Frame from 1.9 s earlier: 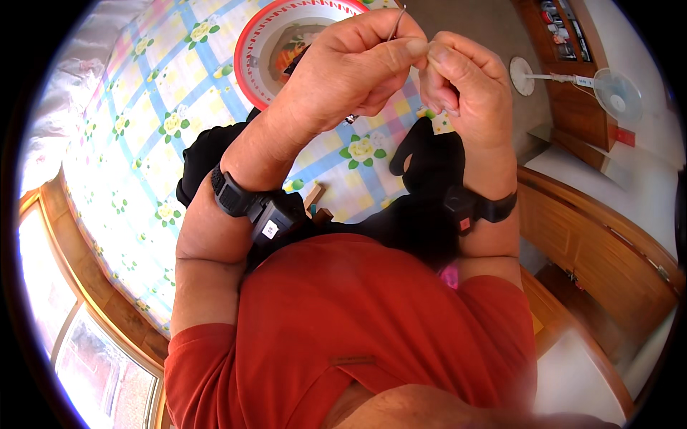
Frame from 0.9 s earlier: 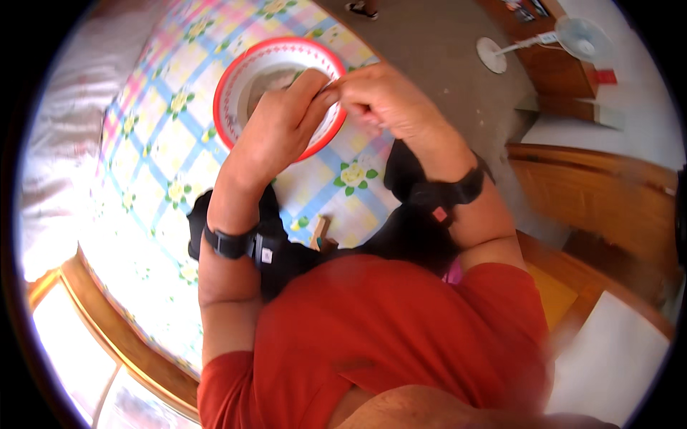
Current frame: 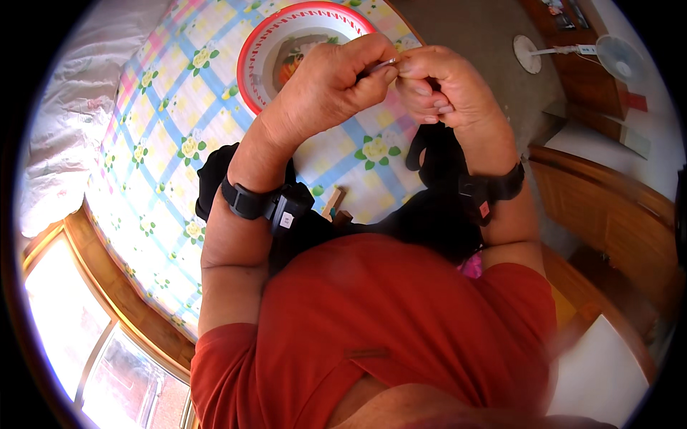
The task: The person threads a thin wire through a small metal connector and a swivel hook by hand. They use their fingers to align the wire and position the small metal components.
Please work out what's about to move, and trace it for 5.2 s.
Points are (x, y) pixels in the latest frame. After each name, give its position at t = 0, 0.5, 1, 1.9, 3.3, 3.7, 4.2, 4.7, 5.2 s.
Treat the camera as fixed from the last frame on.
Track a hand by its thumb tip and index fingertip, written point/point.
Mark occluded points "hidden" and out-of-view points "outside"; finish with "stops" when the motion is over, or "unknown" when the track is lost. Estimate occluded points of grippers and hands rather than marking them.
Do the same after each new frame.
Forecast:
metal keyring with thin pick and swivel clasp: (375, 68) (370, 62) (377, 64) (366, 46) (365, 47) (360, 46) (357, 45) (365, 47) (361, 41)
left hand: (394, 72)/(387, 67) (388, 71)/(381, 71) (395, 68)/(391, 66) (394, 53)/(394, 63) (398, 57)/(394, 60) (390, 51)/(394, 59) (387, 49)/(390, 56) (386, 50)/(394, 57) (381, 59)/(391, 56)
right hand: (405, 63)/(428, 90) (404, 64)/(397, 85) (405, 60)/(428, 89) (409, 44)/(433, 82) (409, 43)/(423, 81) (405, 44)/(419, 81) (406, 41)/(421, 81) (400, 45)/(413, 77) (397, 40)/(417, 79)

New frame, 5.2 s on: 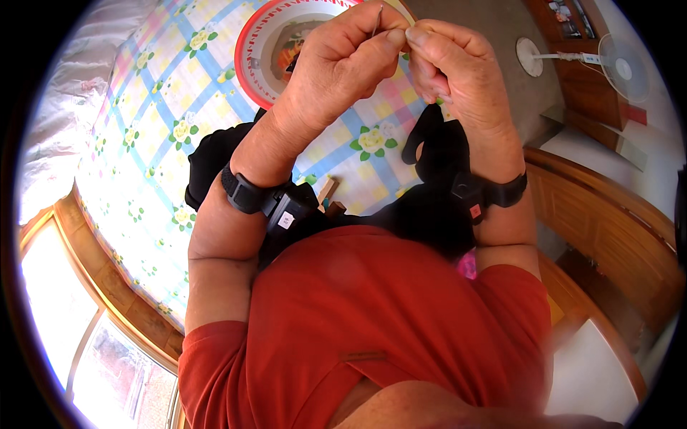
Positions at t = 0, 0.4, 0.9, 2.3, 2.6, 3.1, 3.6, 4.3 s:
left hand: (395, 47)/(406, 45) (401, 44)/(410, 42) (399, 47)/(408, 45) (392, 44)/(398, 49) (385, 37)/(397, 47) (381, 35)/(397, 46) (395, 46)/(400, 52) (391, 32)/(406, 45)
right hand: (415, 29)/(432, 71) (416, 29)/(429, 68) (410, 35)/(422, 72) (404, 43)/(411, 64) (403, 46)/(414, 63) (400, 48)/(415, 61) (406, 50)/(422, 60) (409, 45)/(425, 56)

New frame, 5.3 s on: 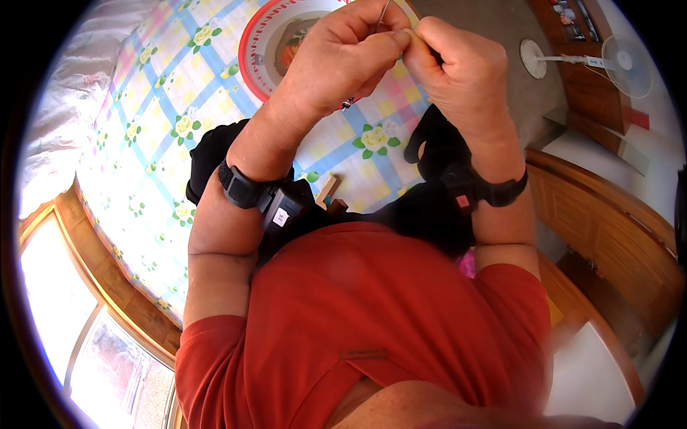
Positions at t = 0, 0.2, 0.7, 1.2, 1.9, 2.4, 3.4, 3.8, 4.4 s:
metal keyring with thin pick and swivel clasp: (379, 23) (380, 22) (341, 100) (358, 18) (379, 19) (379, 25) (356, 47) (374, 48) (370, 45)
left hand: (403, 37)/(409, 40) (400, 38)/(408, 43) (374, 4)/(396, 22) (388, 17)/(400, 27) (408, 21)/(412, 43) (403, 46)/(408, 47) (387, 57)/(386, 60) (390, 61)/(392, 61) (401, 54)/(405, 39)
right hand: (411, 39)/(428, 51) (410, 38)/(431, 53) (407, 36)/(413, 36) (402, 50)/(406, 45) (417, 30)/(427, 30) (406, 38)/(412, 38) (406, 62)/(413, 60) (401, 64)/(411, 61) (400, 61)/(411, 60)

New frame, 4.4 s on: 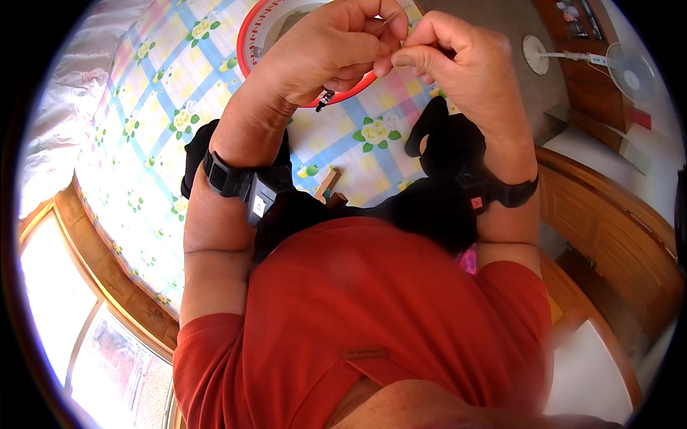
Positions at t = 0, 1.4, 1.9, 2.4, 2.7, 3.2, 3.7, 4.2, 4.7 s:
metal keyring with thin pick and swivel clasp: (370, 34) (360, 5) (363, 3) (371, 12) (376, 20) (382, 31) (387, 29) (366, 3) (332, 52)
left hand: (403, 43)/(407, 29) (390, 15)/(404, 6) (395, 20)/(408, 18) (401, 35)/(412, 31) (406, 45)/(421, 41) (410, 59)/(427, 54) (413, 57)/(432, 55) (393, 15)/(406, 6) outside
right hand: (402, 51)/(413, 51) (447, 2)/(419, 12) outside/(428, 14) (465, 6)/(458, 39) (464, 17)/(468, 52) (474, 22)/(476, 69) (477, 21)/(476, 69) (441, 30)/(461, 80) outside/(385, 39)

